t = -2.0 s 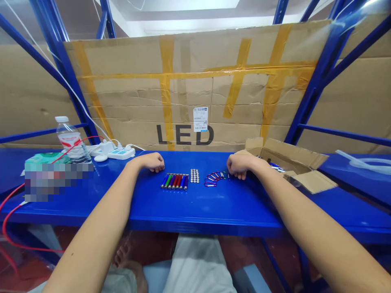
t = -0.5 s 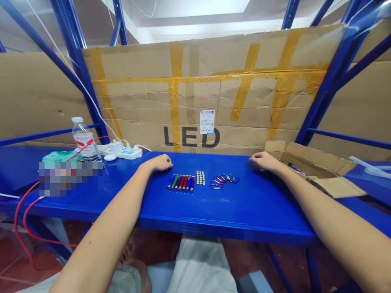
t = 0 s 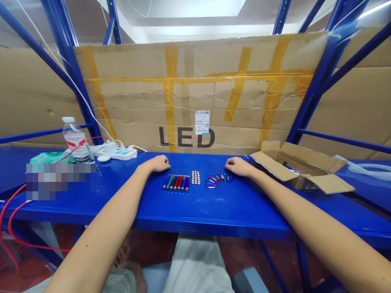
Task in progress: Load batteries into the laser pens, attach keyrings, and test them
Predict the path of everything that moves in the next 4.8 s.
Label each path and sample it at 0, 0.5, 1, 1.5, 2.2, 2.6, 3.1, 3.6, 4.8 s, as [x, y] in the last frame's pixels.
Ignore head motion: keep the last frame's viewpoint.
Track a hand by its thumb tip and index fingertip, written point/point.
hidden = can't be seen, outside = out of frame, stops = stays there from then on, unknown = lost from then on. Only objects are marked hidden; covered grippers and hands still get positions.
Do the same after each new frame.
blue laser pen: [187, 183] [187, 183] [187, 183] [187, 183] [188, 185] [194, 195] [209, 182] [214, 168] [211, 165]
left hand: [169, 168]/[167, 169] [170, 167]/[167, 168] [169, 168]/[167, 168] [181, 163]/[182, 165] [187, 174]/[188, 176] [185, 167]/[185, 169] [190, 165]/[194, 167] [190, 172]/[199, 175] [188, 169]/[189, 170]
right hand: [225, 167]/[226, 170] [224, 167]/[226, 169] [226, 169]/[228, 170] [225, 163]/[224, 166] [195, 192]/[186, 194] [200, 203]/[201, 206] [214, 184]/[208, 180] [218, 172]/[210, 169] [210, 167]/[206, 164]

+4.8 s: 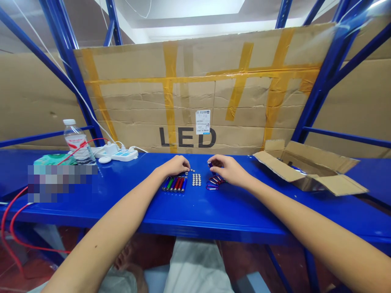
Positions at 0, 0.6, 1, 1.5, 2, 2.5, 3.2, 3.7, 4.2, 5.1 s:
blue laser pen: [213, 165] [212, 164] [212, 163] [213, 163] [212, 162] [216, 155] [239, 155] [238, 153] [216, 158] [215, 161]
silver button battery: [189, 169] [191, 156] [208, 160] hidden hidden hidden hidden hidden hidden hidden
silver button battery: [192, 170] [192, 170] [192, 170] [192, 170] [191, 169] [188, 166] [184, 164] [182, 164] [207, 155] hidden
left hand: [189, 170]/[190, 171] [192, 157]/[192, 157] [207, 161]/[211, 160] [196, 157]/[200, 158] [190, 170]/[194, 169] [189, 170]/[188, 171] [183, 168]/[184, 169] [182, 166]/[183, 167] [206, 156]/[209, 157] [196, 164]/[199, 165]
right hand: [211, 168]/[207, 164] [211, 167]/[207, 163] [209, 167]/[209, 164] [212, 166]/[209, 165] [212, 164]/[211, 156] [215, 157]/[220, 152] [236, 156]/[237, 152] [236, 157]/[237, 152] [215, 161]/[209, 159] [215, 165]/[209, 164]

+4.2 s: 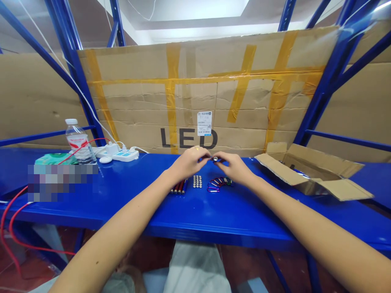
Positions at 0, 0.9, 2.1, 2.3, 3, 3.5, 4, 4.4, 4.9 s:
small silver pen end cap: hidden hidden hidden hidden [187, 173] [205, 161] [208, 160] stops
silver button battery: [195, 173] [195, 173] [207, 161] [209, 163] hidden hidden hidden hidden hidden
left hand: [208, 158]/[210, 159] [197, 165]/[200, 166] [205, 162]/[208, 163] [206, 165]/[213, 166] [185, 174]/[187, 176] [205, 161]/[206, 161] [209, 160]/[208, 162] stops
right hand: [216, 163]/[211, 161] [216, 167]/[210, 166] [212, 171]/[208, 169] [211, 170]/[208, 169] [213, 168]/[209, 166] [211, 167]/[206, 165] [213, 168]/[209, 161] [215, 163]/[210, 164] [217, 164]/[214, 164]

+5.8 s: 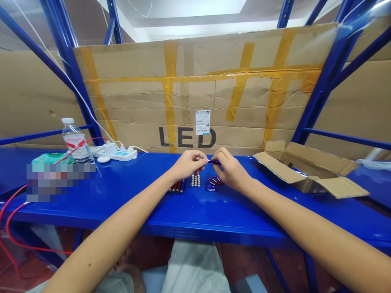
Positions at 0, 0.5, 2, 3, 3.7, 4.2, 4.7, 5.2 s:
blue laser pen: [214, 161] [213, 162] [208, 158] [182, 153] [199, 163] [199, 161] [202, 164] [202, 167]
purple-blue carabiner keyring: [211, 188] [211, 188] [211, 188] [211, 191] [210, 165] [212, 165] [212, 165] [209, 169]
left hand: [209, 161]/[207, 165] [210, 161]/[208, 164] [210, 161]/[206, 158] [188, 144]/[185, 142] [207, 164]/[209, 165] [207, 163]/[206, 164] [210, 165]/[210, 168] [207, 170]/[211, 157]
right hand: [215, 162]/[212, 164] [211, 163]/[210, 165] [210, 163]/[210, 161] [215, 197]/[215, 198] [209, 164]/[213, 167] [210, 161]/[215, 164] [212, 164]/[217, 165] [210, 169]/[211, 173]

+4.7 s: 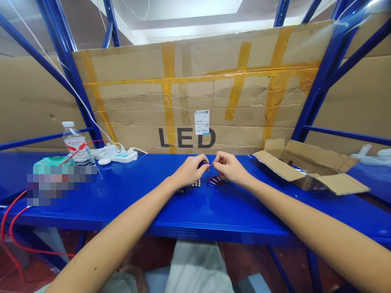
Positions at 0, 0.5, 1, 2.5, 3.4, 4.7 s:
blue laser pen: [202, 164] [202, 167] [204, 168] [210, 160] [216, 157] [217, 157]
purple-blue carabiner keyring: [212, 164] [209, 169] hidden [221, 171] hidden hidden
left hand: [210, 165]/[210, 168] [208, 170]/[211, 157] [207, 172]/[208, 158] [177, 133]/[199, 140] [179, 137]/[198, 145] [178, 137]/[196, 145]
right hand: [212, 164]/[217, 165] [211, 169]/[212, 173] [210, 169]/[209, 173] [211, 159]/[213, 164] [217, 158]/[211, 157] [217, 157]/[211, 157]

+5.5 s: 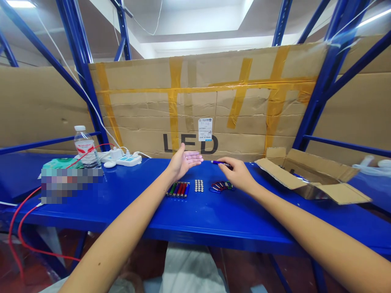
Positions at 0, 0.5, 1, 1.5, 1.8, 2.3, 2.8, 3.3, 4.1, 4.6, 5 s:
blue laser pen: [219, 163] [221, 162] [224, 159] [227, 159] [227, 159] [227, 158] [228, 158] [224, 159] [199, 173] [200, 170] [199, 176]
left hand: [183, 143]/[200, 151] [183, 143]/[200, 152] [183, 143]/[199, 153] [183, 143]/[199, 153] [184, 143]/[199, 154] [184, 144]/[199, 154] [184, 144]/[199, 153] [190, 145]/[199, 155] [192, 171]/[195, 173] [193, 170]/[196, 171] [192, 174]/[196, 175]
right hand: [220, 164]/[214, 163] [221, 163]/[215, 163] [226, 162]/[220, 161] [228, 160]/[222, 160] [228, 160]/[222, 160] [228, 160]/[222, 159] [228, 160]/[223, 159] [225, 161]/[219, 160] [205, 174]/[200, 174] [205, 172]/[200, 168] [209, 175]/[206, 176]

